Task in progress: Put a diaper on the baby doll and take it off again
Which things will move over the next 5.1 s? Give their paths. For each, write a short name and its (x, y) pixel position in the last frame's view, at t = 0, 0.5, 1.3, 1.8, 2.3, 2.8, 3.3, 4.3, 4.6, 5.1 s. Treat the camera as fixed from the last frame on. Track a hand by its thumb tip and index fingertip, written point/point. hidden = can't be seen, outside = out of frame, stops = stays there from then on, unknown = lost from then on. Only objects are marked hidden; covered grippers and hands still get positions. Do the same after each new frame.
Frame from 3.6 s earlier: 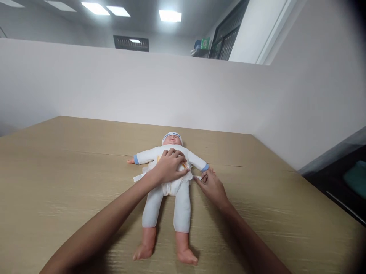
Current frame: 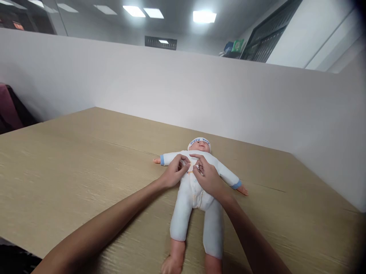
left hand: (191, 162)/(189, 162) (184, 163)/(183, 163) (198, 205)/(186, 204) (196, 204)/(191, 202) (196, 203)/(190, 201) (195, 203)/(189, 198) (195, 201)/(189, 195) (196, 194)/(192, 194) (194, 190)/(193, 193) (198, 200)/(190, 200)
right hand: (195, 165)/(190, 156) (205, 171)/(197, 166) (206, 209)/(208, 216) (202, 215)/(202, 209) (209, 206)/(215, 202) (209, 205)/(211, 204) (209, 207)/(209, 207) (209, 204)/(207, 208) (207, 206)/(206, 209) (208, 205)/(205, 204)

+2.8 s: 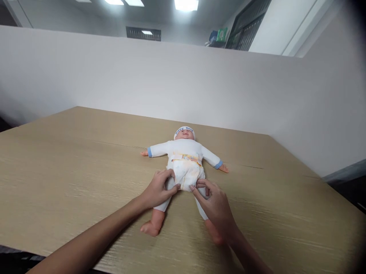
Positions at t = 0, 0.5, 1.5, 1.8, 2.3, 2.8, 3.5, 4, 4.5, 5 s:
left hand: (181, 185)/(175, 182) (180, 183)/(176, 179) (179, 176)/(178, 178) (177, 173)/(179, 177) (182, 182)/(177, 184) (182, 177)/(181, 183) (184, 189)/(180, 184) (182, 184)/(182, 179) (168, 178)/(170, 173) (167, 153)/(165, 144)
right hand: (192, 184)/(195, 185) (193, 186)/(194, 188) (192, 184)/(192, 188) (191, 186)/(191, 190) (191, 185)/(190, 185) (189, 189)/(189, 186) (188, 190)/(188, 185) (189, 187)/(188, 185) (206, 205)/(203, 187) unknown

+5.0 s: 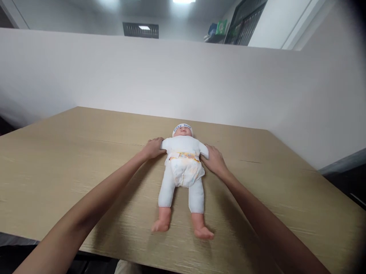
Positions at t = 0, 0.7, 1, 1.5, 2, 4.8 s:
baby doll in white outfit: (183, 162) outside outside outside outside outside
white diaper with orange print: (184, 170) (184, 170) (184, 170) (184, 170) outside outside
left hand: (166, 150)/(164, 142) outside outside outside outside outside

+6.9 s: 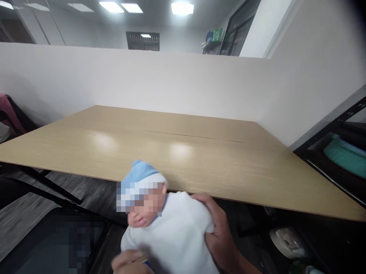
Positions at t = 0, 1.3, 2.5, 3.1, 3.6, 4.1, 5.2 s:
baby doll in white outfit: (180, 247) (194, 195) (189, 139) (190, 134) stops
right hand: (201, 226)/(191, 200) (221, 183)/(224, 178) (210, 137)/(211, 137) (211, 134)/(213, 132) (218, 137)/(217, 137) (218, 136)/(217, 137) unknown

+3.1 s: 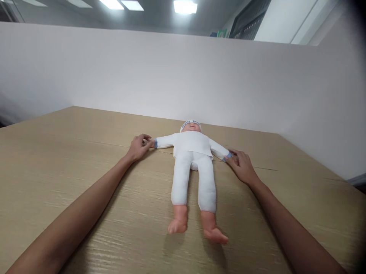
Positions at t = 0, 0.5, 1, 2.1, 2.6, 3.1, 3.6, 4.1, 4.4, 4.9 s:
left hand: (154, 142)/(151, 140) (149, 142)/(149, 144) (149, 143)/(148, 145) outside outside unknown
right hand: (227, 157)/(228, 151) (237, 160)/(234, 160) (235, 158)/(233, 158) unknown

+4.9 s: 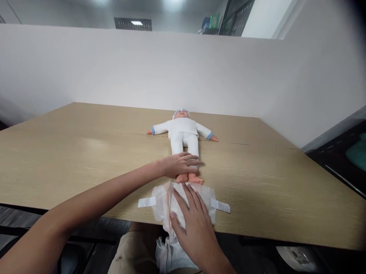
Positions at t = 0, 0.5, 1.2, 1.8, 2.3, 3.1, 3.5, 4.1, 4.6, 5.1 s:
baby doll in white outfit: (184, 135) (185, 131) (179, 123) (181, 124) (180, 123) (183, 131) (182, 136) stops
white diaper with orange print: (180, 221) (182, 210) (182, 171) (182, 178) (182, 170) (181, 155) (181, 155) (181, 155) (184, 137) (182, 135)
left hand: (182, 172)/(198, 175) (203, 152)/(209, 144) (198, 120)/(199, 114) (192, 107)/(194, 102) (189, 105)/(191, 101) (189, 144)/(192, 135) (152, 163)/(172, 158) (171, 166)/(171, 160) (176, 128)/(176, 129) (179, 122)/(177, 126)
right hand: (176, 213)/(173, 189) (174, 199)/(173, 177) (172, 148)/(173, 140) (173, 154)/(173, 144) unknown

